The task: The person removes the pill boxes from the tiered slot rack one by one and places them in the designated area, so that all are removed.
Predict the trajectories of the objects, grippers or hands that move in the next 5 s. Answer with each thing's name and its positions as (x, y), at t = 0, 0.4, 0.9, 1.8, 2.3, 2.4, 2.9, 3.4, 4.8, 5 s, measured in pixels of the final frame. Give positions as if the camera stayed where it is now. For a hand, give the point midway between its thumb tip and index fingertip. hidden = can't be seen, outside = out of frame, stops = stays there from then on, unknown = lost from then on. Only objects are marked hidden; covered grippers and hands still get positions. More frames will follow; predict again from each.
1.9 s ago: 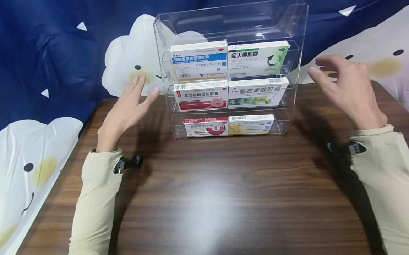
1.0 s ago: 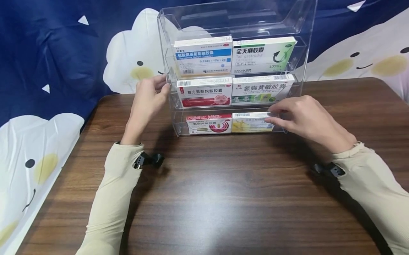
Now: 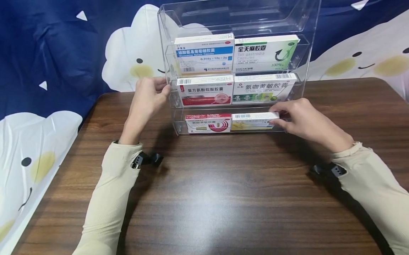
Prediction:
yellow and white pill box: (254, 122) (258, 115) (263, 116) (255, 144) (256, 143) (256, 142) (255, 145) stops
right hand: (274, 118) (280, 111) (289, 111) (279, 139) (282, 134) (282, 134) (287, 130) (270, 126) (232, 120) (233, 118)

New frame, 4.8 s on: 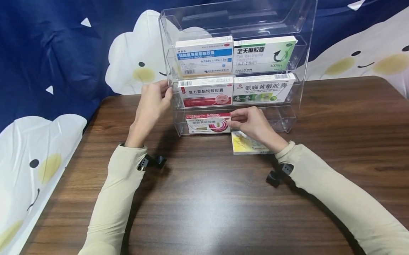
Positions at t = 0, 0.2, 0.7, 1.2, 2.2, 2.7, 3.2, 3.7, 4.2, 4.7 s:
white pill box with pink rings: (209, 124) (209, 123) (214, 117) (214, 117) (211, 142) (209, 145) (208, 145) (209, 143) stops
right hand: (233, 120) (233, 119) (238, 111) (239, 112) (233, 135) (227, 133) (213, 154) (218, 152) (220, 151) (222, 149)

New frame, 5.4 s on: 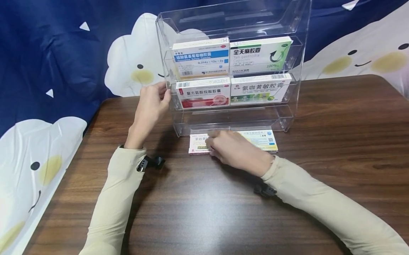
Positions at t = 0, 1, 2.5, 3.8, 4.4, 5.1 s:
white pill box with green cartoon strip: (260, 89) (259, 90) (272, 68) (259, 151) (266, 168) (266, 166)
right hand: (218, 148) (282, 83) (306, 70) (285, 138) (288, 156) (287, 152)

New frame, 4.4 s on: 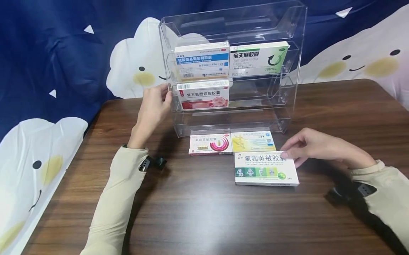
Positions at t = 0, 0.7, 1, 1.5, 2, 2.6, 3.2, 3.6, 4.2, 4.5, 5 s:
red and white pill box: (204, 95) (204, 95) (204, 95) (204, 95) (204, 95) (201, 95) (211, 93) (214, 87) (215, 86) (216, 89) (217, 100)
right hand: (286, 157) (285, 152) (288, 142) (254, 104) (231, 93) (227, 90) (238, 89) (242, 84) (245, 83) (247, 87) (248, 97)

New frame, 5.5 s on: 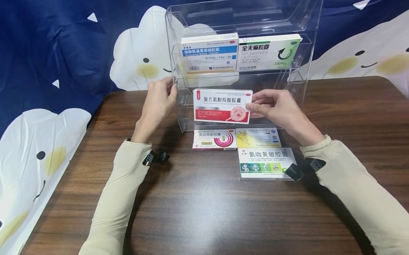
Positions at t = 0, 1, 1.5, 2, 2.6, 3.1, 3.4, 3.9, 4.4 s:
red and white pill box: (222, 107) (212, 137) (212, 155) (211, 165) (211, 165) (211, 165) (211, 163) stops
right hand: (253, 105) (241, 133) (240, 146) (235, 150) (224, 162) (209, 172) stops

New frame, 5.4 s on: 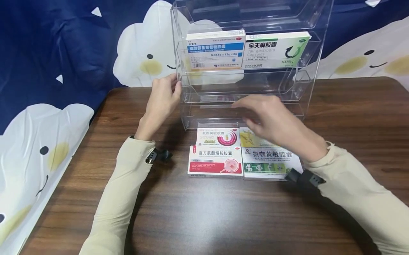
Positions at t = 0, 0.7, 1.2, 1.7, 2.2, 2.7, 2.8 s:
right hand: (244, 112) (275, 76) (301, 52) (311, 41) (308, 42) (303, 40) (306, 38)

